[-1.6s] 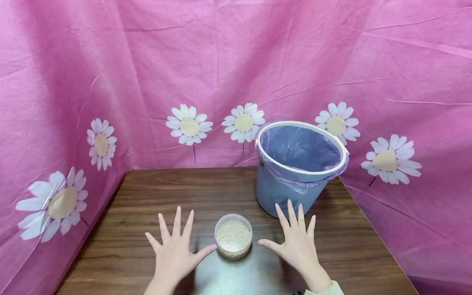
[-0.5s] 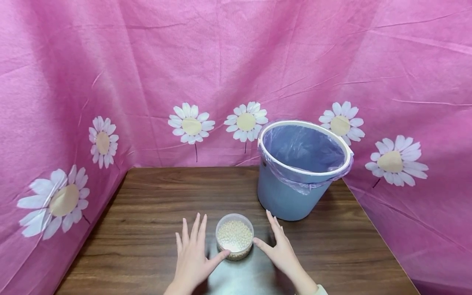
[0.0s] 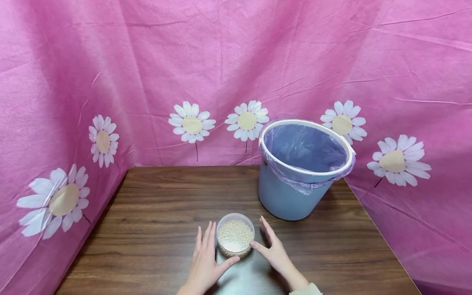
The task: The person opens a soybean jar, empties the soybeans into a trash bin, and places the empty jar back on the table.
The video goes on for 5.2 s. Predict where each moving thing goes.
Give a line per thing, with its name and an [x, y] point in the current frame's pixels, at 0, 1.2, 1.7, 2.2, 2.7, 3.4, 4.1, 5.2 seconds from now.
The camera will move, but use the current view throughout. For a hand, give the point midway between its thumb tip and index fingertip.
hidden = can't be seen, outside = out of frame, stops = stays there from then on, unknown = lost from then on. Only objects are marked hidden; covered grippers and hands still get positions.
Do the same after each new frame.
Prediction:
clear plastic soybean jar: [235, 239] [235, 238] [236, 238] [234, 241] [235, 238] [238, 239] [237, 253] [231, 241]
right hand: [262, 231] [250, 238] [249, 238] [249, 239] [249, 237] [251, 237] [249, 243] [247, 238]

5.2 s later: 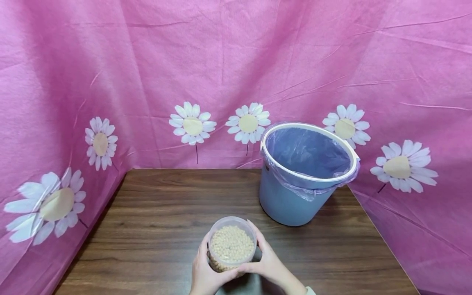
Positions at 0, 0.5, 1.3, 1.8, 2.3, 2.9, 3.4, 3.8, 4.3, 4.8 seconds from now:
clear plastic soybean jar: [231, 249] [233, 253] [230, 256] [229, 251] [230, 251] [225, 247] [219, 241] [216, 238] [215, 236] [215, 234]
round translucent plastic lid: [232, 240] [233, 243] [231, 246] [229, 242] [232, 243] [240, 229] [256, 215] [255, 221] [255, 227] [253, 232]
left hand: [231, 253] [230, 257] [229, 258] [229, 255] [230, 255] [228, 250] [219, 244] [217, 241] [215, 240] [214, 239]
right hand: [247, 245] [245, 248] [249, 247] [244, 248] [244, 248] [251, 234] [267, 221] [264, 224] [263, 231] [262, 237]

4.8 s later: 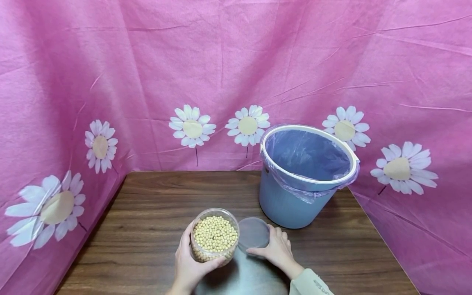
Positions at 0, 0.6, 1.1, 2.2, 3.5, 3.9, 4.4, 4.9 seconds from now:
clear plastic soybean jar: [215, 237] [213, 230] [213, 216] [223, 195] [244, 158] [249, 152] [255, 149] [256, 147]
left hand: [213, 242] [212, 233] [212, 219] [222, 196] [245, 151] [249, 147] [258, 142] [263, 139]
right hand: [262, 240] [264, 243] [262, 232] [275, 202] [361, 139] [367, 145] [356, 150] [350, 149]

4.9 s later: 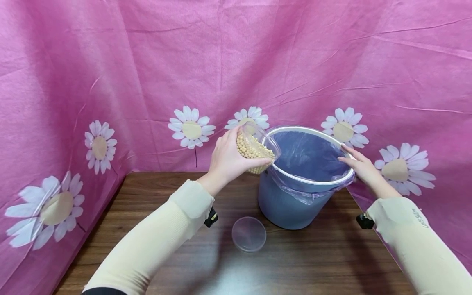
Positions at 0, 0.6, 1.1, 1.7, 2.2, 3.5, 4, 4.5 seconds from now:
clear plastic soybean jar: [256, 148] [257, 142] [258, 141] [261, 139] [263, 139] [265, 137] stops
left hand: [262, 140] [265, 134] [269, 134] [273, 133] [275, 133] [279, 132] stops

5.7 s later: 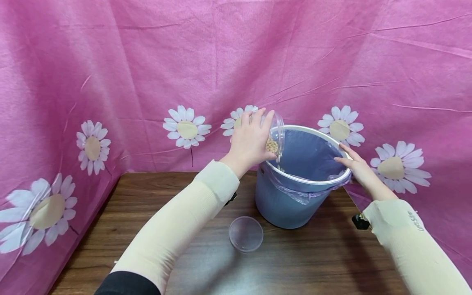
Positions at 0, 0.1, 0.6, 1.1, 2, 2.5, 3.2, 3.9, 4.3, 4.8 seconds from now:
clear plastic soybean jar: [265, 135] [266, 135] [267, 135] [267, 135] [271, 136] [274, 136] [279, 136] [280, 132] [287, 138] [277, 136]
left hand: [280, 134] [279, 134] [280, 135] [281, 136] [284, 137] [285, 137] [290, 134] [291, 129] [296, 138] [286, 138]

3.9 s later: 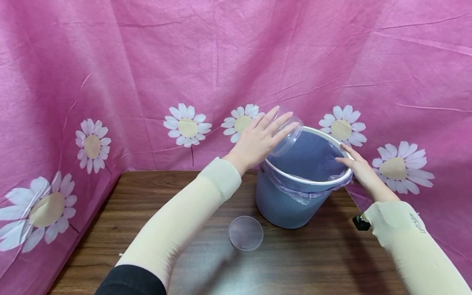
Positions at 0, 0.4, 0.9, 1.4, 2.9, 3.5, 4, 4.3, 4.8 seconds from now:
clear plastic soybean jar: [281, 131] [288, 138] [278, 135] [284, 145] [243, 191] [221, 201] [209, 208] [208, 215] [207, 224]
left hand: [291, 129] [297, 137] [286, 138] [285, 147] [240, 195] [217, 206] [207, 214] [205, 221] [205, 230]

